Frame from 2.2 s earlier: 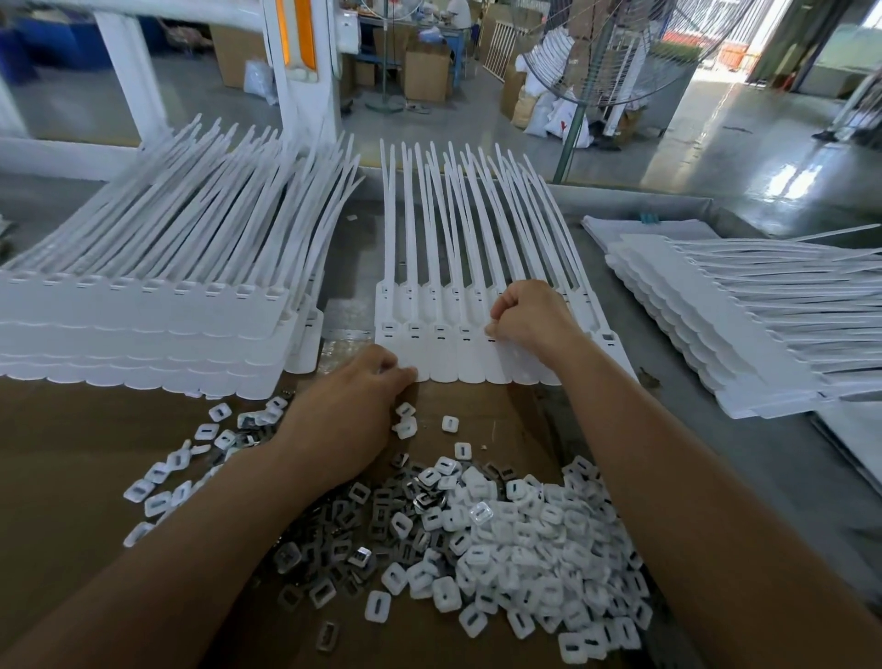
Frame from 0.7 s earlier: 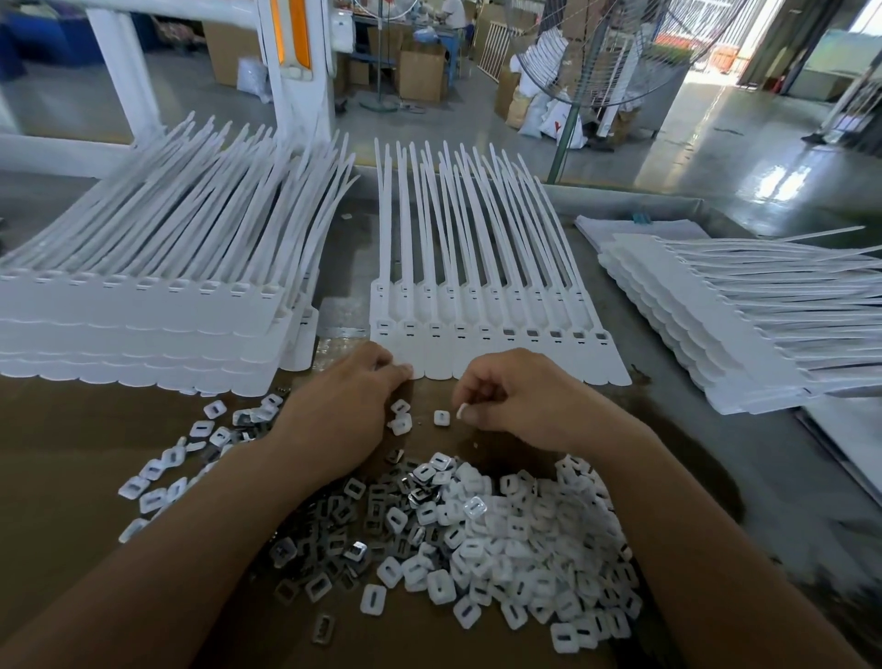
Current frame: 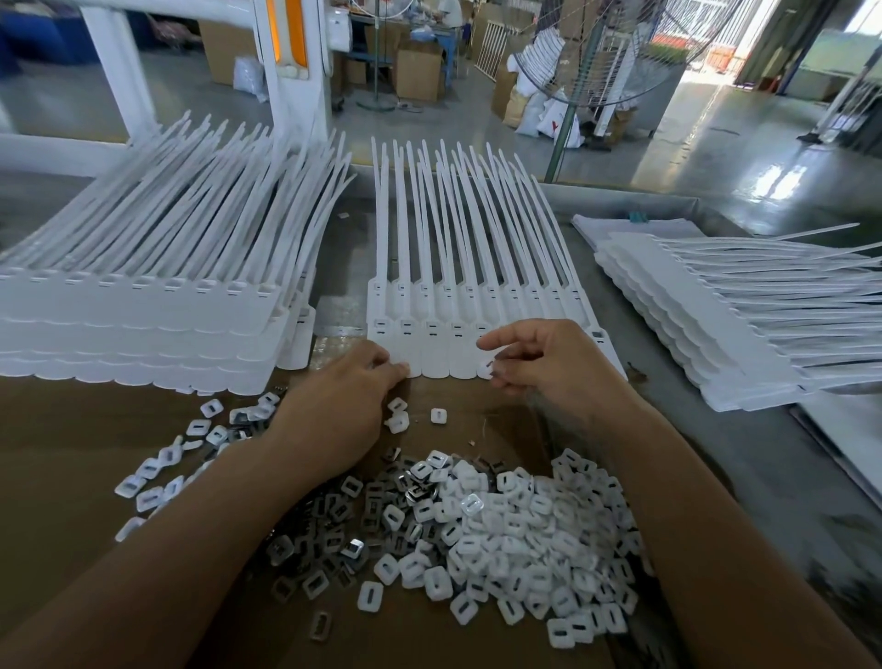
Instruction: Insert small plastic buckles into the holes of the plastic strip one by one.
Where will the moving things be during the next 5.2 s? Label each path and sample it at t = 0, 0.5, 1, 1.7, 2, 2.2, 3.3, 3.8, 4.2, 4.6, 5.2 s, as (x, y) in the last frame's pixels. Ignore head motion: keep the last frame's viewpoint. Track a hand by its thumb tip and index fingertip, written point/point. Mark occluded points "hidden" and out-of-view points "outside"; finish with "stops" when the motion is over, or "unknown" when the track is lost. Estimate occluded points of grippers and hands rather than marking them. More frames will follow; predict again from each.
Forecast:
small white plastic buckle: (492, 364) (511, 323) (506, 324) (505, 327) stops
small white plastic buckle: hidden hidden hidden hidden hidden hidden (447, 440) (501, 357) (527, 327) stops
right hand: (491, 368)/(476, 348) (512, 325)/(504, 324) (506, 321)/(497, 323) (501, 323)/(499, 312) (501, 321)/(503, 314) (500, 318)/(497, 314) (433, 440)/(442, 433) (501, 361)/(494, 358) (525, 321)/(517, 318) (533, 324)/(521, 324) (524, 324)/(525, 315)

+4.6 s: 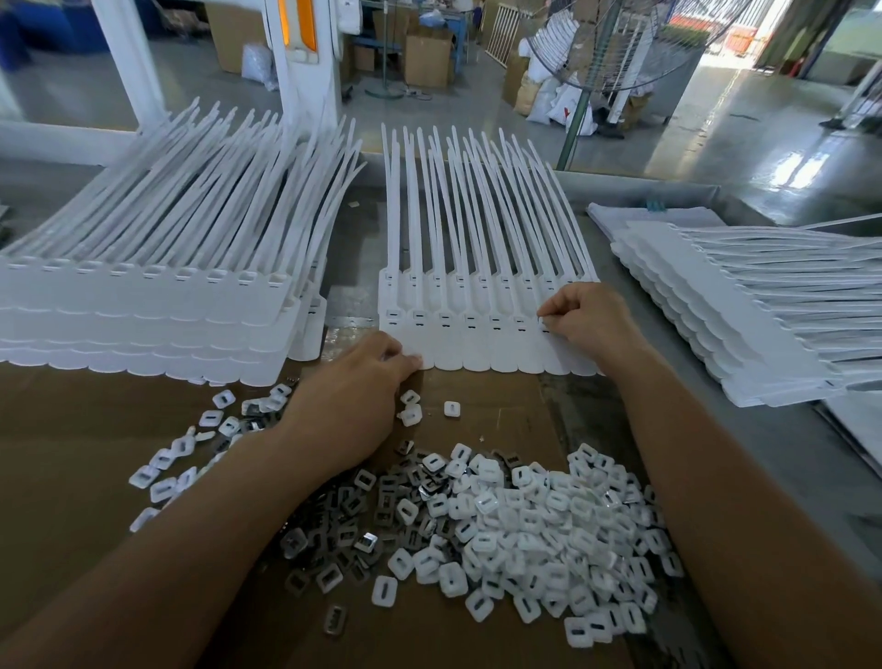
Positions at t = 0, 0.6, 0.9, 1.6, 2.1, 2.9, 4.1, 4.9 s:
small white plastic buckle: hidden hidden (459, 453) (459, 453) (454, 453) (531, 329) (567, 329) (568, 328)
right hand: (547, 317)/(535, 317) (538, 317)/(539, 308) (540, 316)/(538, 312) (495, 376)/(494, 376) (443, 452)/(438, 444) (529, 325)/(523, 326) (565, 322)/(561, 321) (573, 325)/(560, 313)

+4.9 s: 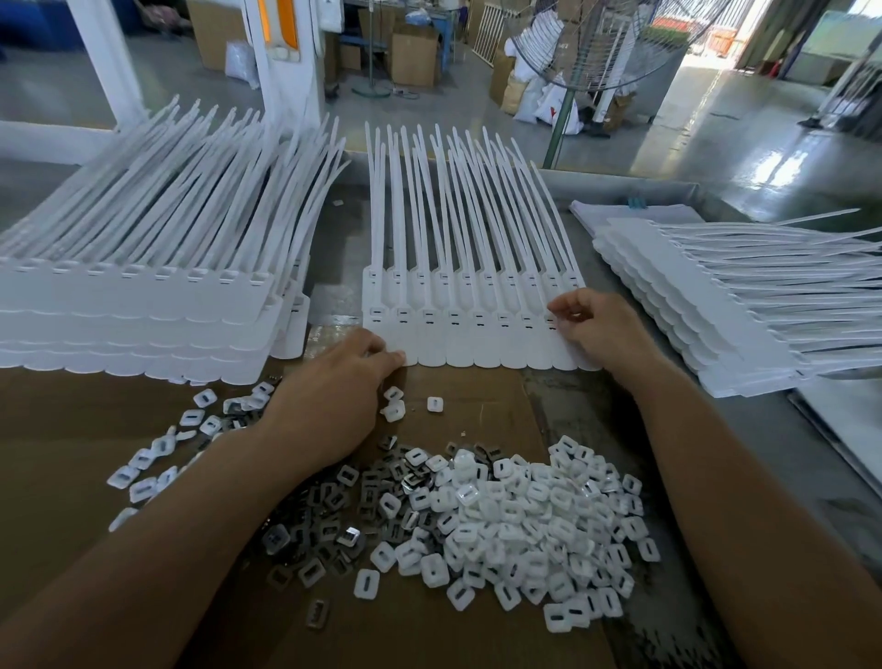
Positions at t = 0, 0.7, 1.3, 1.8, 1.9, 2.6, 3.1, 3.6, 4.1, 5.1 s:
small white plastic buckle: hidden (568, 437) (555, 335) (590, 306) (589, 308) (589, 306) (573, 321) stops
right hand: (556, 318)/(543, 307) (556, 441)/(556, 428) (551, 331)/(546, 336) (594, 311)/(585, 293) (591, 308)/(585, 298) (591, 303)/(586, 297) (575, 312)/(568, 314) (569, 317)/(565, 312) (570, 316)/(568, 308) (568, 394)/(571, 390)

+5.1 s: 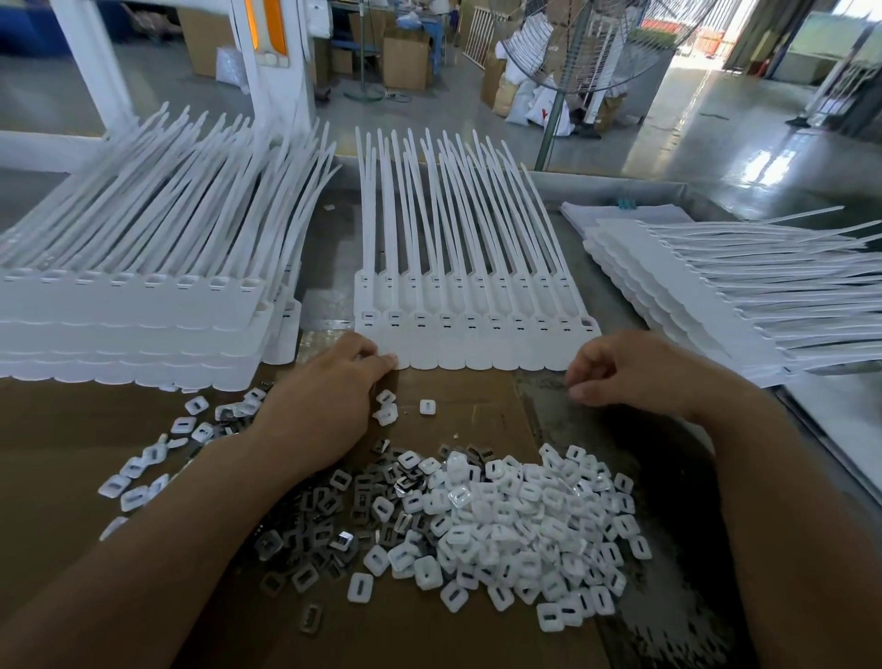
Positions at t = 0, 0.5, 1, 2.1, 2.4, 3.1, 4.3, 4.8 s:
small white plastic buckle: hidden (567, 445) (576, 380) (591, 317) (589, 320) (587, 323) stops
right hand: (560, 395)/(563, 391) (555, 446)/(562, 436) (569, 371)/(566, 379) (586, 313)/(582, 311) (581, 309)/(581, 307) (580, 314)/(584, 312) (592, 313)/(585, 310) (606, 331)/(580, 325)

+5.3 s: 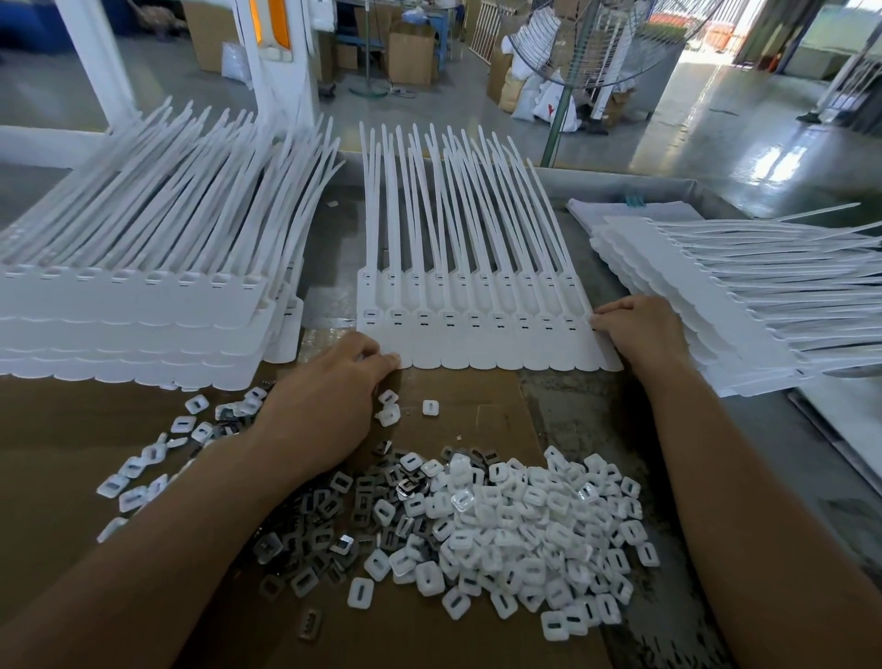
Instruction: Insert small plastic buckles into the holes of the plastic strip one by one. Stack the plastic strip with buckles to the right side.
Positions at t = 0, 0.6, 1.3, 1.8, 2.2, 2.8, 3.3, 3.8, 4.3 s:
white plastic seal strip: (463, 274) (463, 274) (469, 271) (484, 249) (481, 212) (486, 184) (462, 243) stops
left hand: (363, 379)/(401, 338) (363, 376)/(401, 336) (359, 353)/(380, 311) (365, 332)/(381, 317) (356, 316)/(367, 295) (358, 305)/(368, 284) (360, 305)/(359, 320) (360, 300)/(371, 279) (351, 347)/(357, 322)
right hand: (591, 319)/(583, 319) (597, 312)/(593, 323) (587, 361)/(598, 344) (592, 343)/(606, 320) (584, 313)/(604, 287) (588, 293)/(609, 271) (581, 301)/(591, 283) (518, 327)/(511, 299) (521, 329)/(511, 301)

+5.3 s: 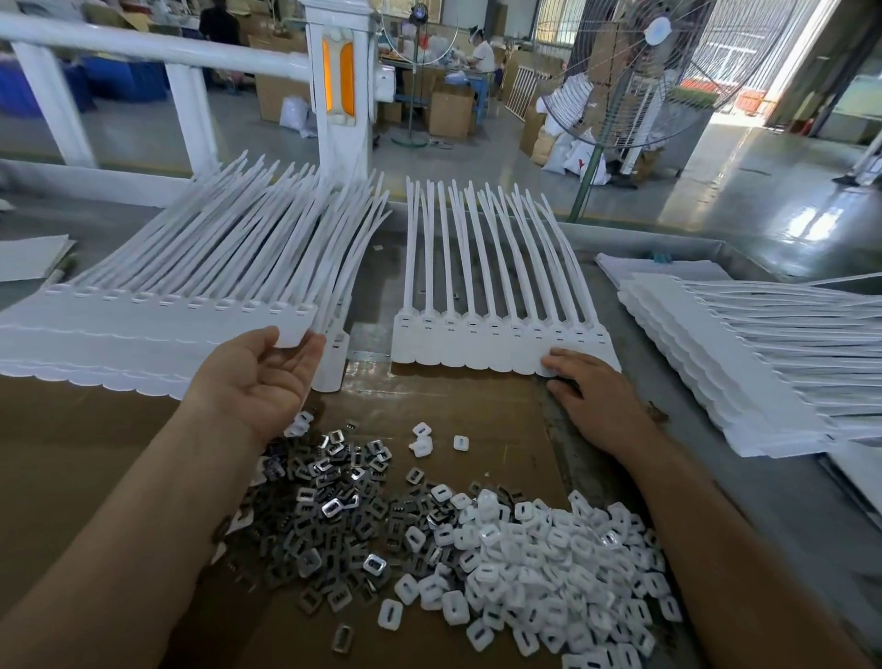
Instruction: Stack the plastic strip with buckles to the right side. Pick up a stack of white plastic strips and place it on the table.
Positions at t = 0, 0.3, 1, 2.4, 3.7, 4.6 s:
white plastic seal strip: (196, 277) (197, 253) (236, 270) (505, 289) (500, 328) (496, 326)
left hand: (282, 330)/(304, 332) (269, 315)/(273, 304) (352, 348)/(353, 349) (385, 356)/(384, 319) (383, 397)/(435, 375) (387, 407)/(436, 375)
right hand: (545, 376)/(537, 348) (548, 377)/(539, 349) (513, 343)/(500, 330) (607, 373)/(607, 375) (526, 407)/(518, 374) (478, 463)/(467, 456)

